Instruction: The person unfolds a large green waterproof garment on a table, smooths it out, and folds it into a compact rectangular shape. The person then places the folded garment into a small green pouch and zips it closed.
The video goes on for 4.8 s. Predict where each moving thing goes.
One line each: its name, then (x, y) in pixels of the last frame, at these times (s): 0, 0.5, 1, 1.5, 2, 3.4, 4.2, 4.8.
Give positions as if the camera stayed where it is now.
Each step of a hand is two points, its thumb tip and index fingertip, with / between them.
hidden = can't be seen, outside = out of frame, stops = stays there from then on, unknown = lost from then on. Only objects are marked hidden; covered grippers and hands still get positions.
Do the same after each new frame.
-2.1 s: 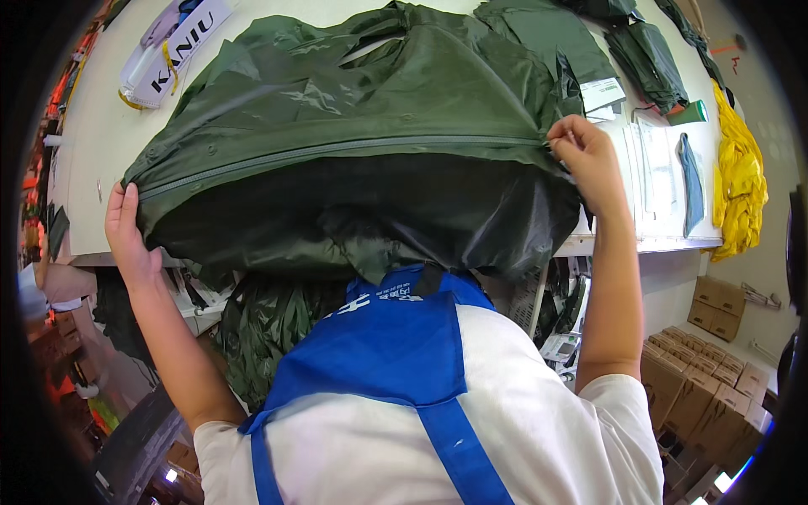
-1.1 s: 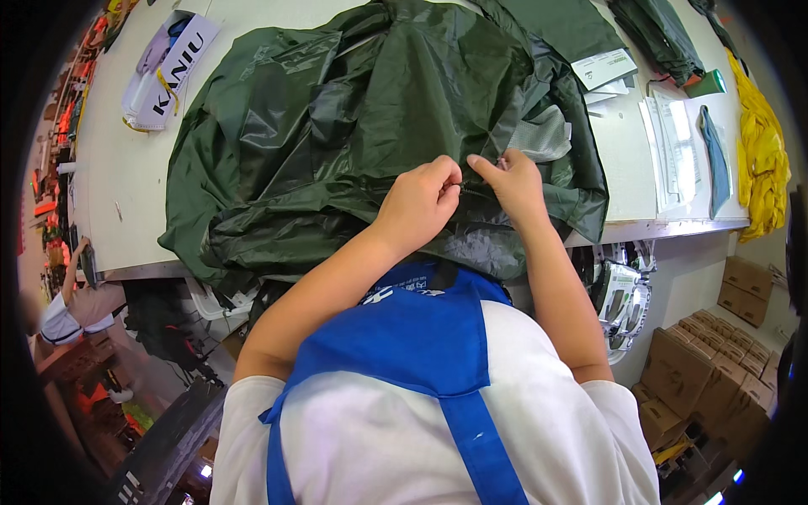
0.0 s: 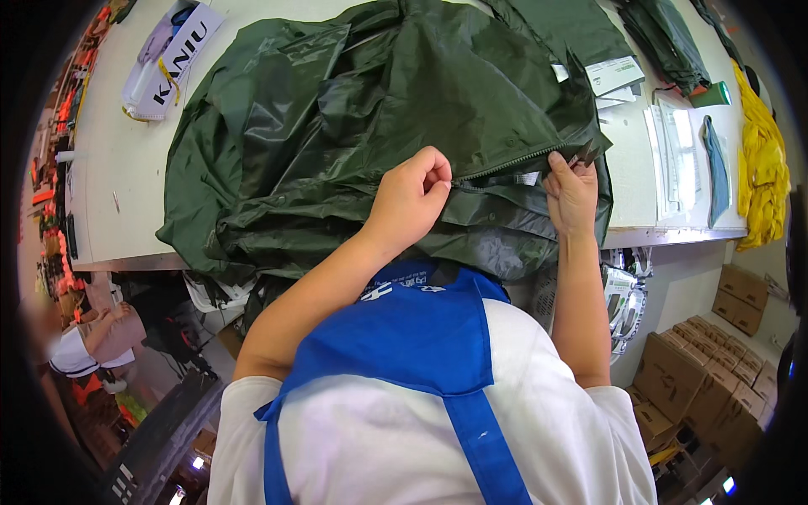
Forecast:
large green raincoat: (379, 145) (380, 142) (382, 144) (392, 145) (395, 144) (372, 159) (356, 162) (296, 182)
small metal thread snips: (581, 158) (464, 193) (598, 162) (592, 164) (561, 156) (417, 191) (423, 178) (280, 249)
left hand: (447, 184)/(443, 181) (451, 195)/(445, 175) (365, 211)/(359, 206) (387, 213)/(390, 195) (469, 181)/(470, 174) (320, 213)/(319, 202) (320, 215)/(312, 211) (251, 268)/(242, 254)
right hand: (551, 155)/(559, 152) (464, 197)/(467, 186) (589, 157)/(594, 163) (591, 177)/(599, 163) (561, 166)/(562, 154) (419, 196)/(421, 187) (418, 195)/(428, 185) (288, 248)/(265, 236)

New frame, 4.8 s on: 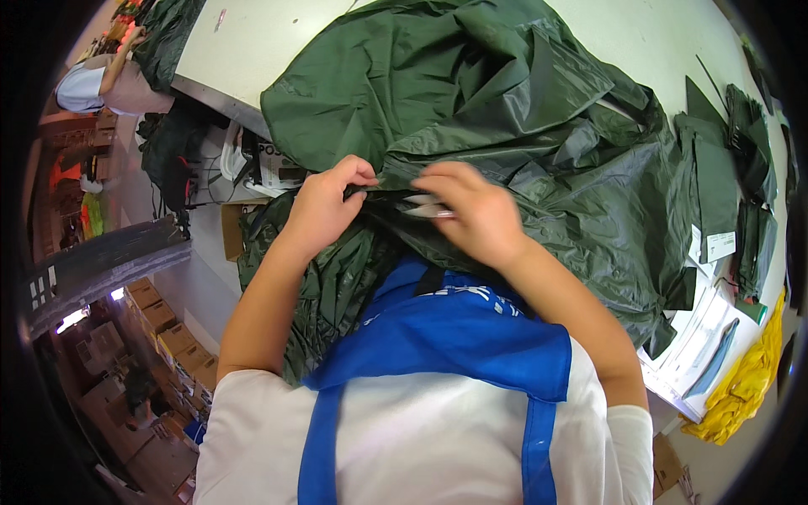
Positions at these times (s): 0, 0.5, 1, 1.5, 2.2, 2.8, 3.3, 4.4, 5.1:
large green raincoat: (486, 158) (467, 150) (499, 126) (504, 121) (450, 144) (439, 143) (464, 144) (434, 142) (496, 152)
small metal thread snips: (429, 207) (353, 207) (375, 226) (383, 221) (460, 199) (485, 226) (510, 284) hidden hidden
left hand: (362, 194)/(365, 174) (347, 210)/(344, 196) (429, 162)/(424, 154) (430, 176)/(422, 165) (423, 167)/(426, 159) (436, 230)/(442, 217) (378, 43)/(349, 36) (248, 179)/(270, 155) (276, 235)/(282, 235)
right hand: (435, 211)/(426, 184) (372, 207)/(366, 197) (394, 226)/(382, 213) (402, 224)/(387, 209) (450, 199)/(446, 179) (470, 231)/(485, 227) (509, 289)/(505, 279) (608, 109)/(605, 114) (671, 202)/(679, 197)

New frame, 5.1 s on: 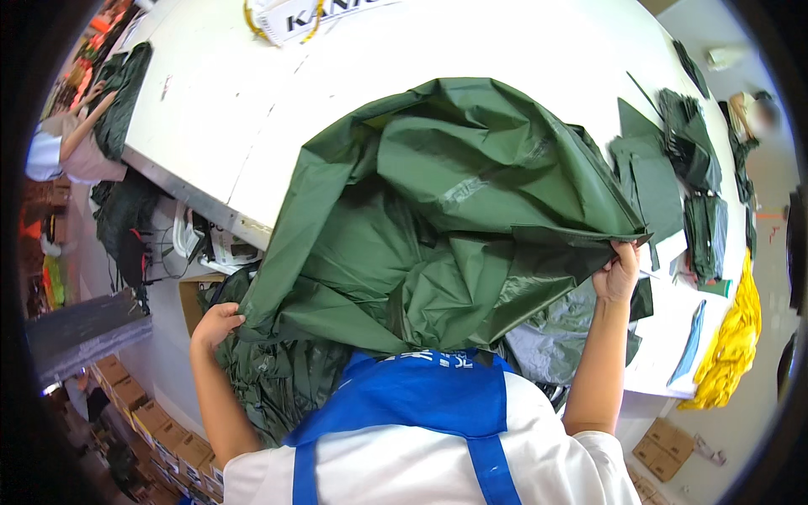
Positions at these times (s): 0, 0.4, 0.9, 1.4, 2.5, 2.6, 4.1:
large green raincoat: (442, 227) (463, 227) (434, 203) (439, 204) (449, 199) (451, 199) (427, 184)
white KANIU cardboard box: (316, 15) (316, 15) (316, 15) (316, 15) outside stops
left hand: (241, 320)/(247, 320) (231, 306)/(237, 301) (177, 179)/(187, 170) (244, 167)/(218, 143) (277, 26)/(261, 23) (277, 23)/(262, 24) (226, 151)/(209, 149)
right hand: (613, 238)/(621, 232) (657, 231)/(655, 221) (645, 194)/(645, 179) (612, 348)/(620, 345) (634, 306)/(636, 302) (632, 309)/(633, 306) (616, 354)/(609, 359)

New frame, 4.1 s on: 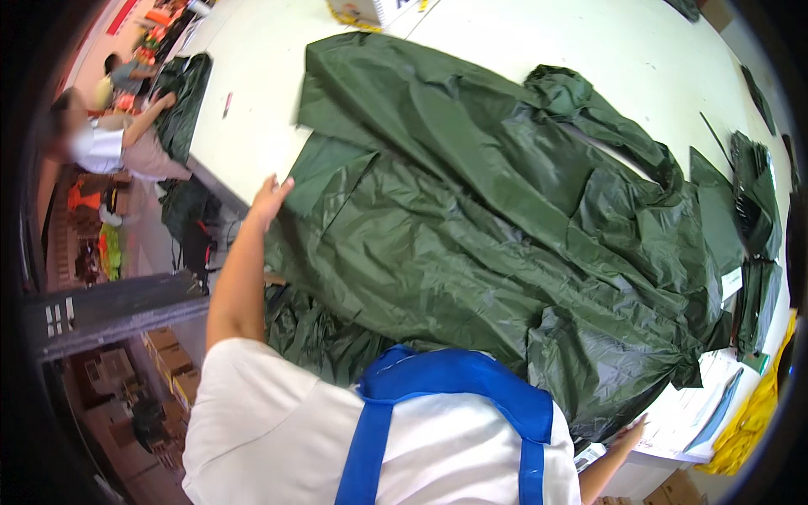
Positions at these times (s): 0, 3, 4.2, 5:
large green raincoat: (492, 234) (626, 160) (521, 216) (571, 207)
left hand: (292, 179)/(275, 172) outside (335, 238)/(334, 239) (308, 182)/(312, 171)

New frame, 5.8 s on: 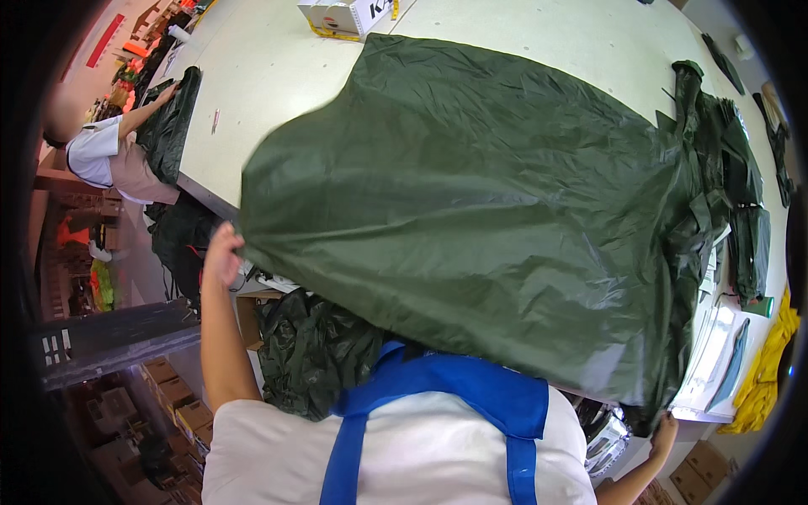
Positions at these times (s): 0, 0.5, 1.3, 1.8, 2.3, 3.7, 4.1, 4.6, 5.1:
large green raincoat: (486, 215) (518, 207) (569, 214) (550, 230) (564, 248) (586, 254) (587, 267) (550, 269) (549, 293)
small metal thread snips: hidden hidden hidden (711, 336) (681, 381) stops
left hand: (243, 241)/(242, 229) (380, 213)/(370, 179) (377, 194)/(369, 163) (406, 184)/(401, 150) (558, 386)/(588, 376) (585, 331)/(572, 312) (570, 361)/(565, 353) (490, 260)/(488, 248) (528, 307)/(526, 289)
right hand: (664, 411)/(661, 413) (676, 264)/(695, 261) (710, 299)/(717, 284) (703, 331)/(710, 334) (608, 404)/(610, 392) (683, 336)/(683, 329) (683, 312)/(684, 308) (585, 354)/(591, 335) (617, 288)/(614, 299)

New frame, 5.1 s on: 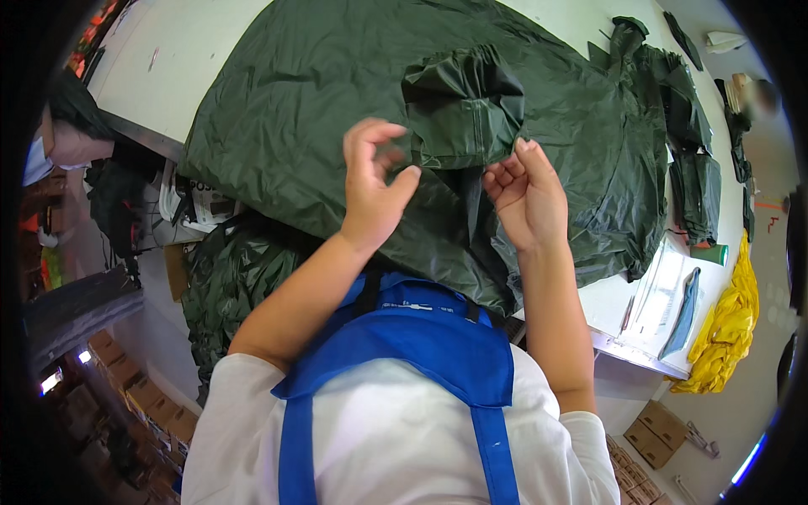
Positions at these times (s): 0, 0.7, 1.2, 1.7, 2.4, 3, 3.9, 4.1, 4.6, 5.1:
large green raincoat: (436, 145) (459, 147) (428, 151) (446, 155) (502, 172) (442, 152) (420, 156) (412, 138) (467, 137) (434, 163)
left hand: (411, 160)/(409, 144) (451, 238)/(467, 223) (293, 150)/(314, 132) (296, 155)/(296, 163) (248, 142)/(250, 132) (314, 120)/(304, 122) (198, 174)/(200, 163) (228, 84)/(222, 84) (394, 145)/(394, 115) (419, 183)/(420, 147)
right hand: (522, 144)/(521, 156) (509, 209)/(524, 205) (504, 284)/(498, 268) (502, 299)/(486, 279) (626, 251)/(627, 254) (473, 287)/(479, 251) (578, 309)/(584, 286) (623, 204)/(628, 194) (626, 242)/(629, 239) (619, 259)/(625, 253)

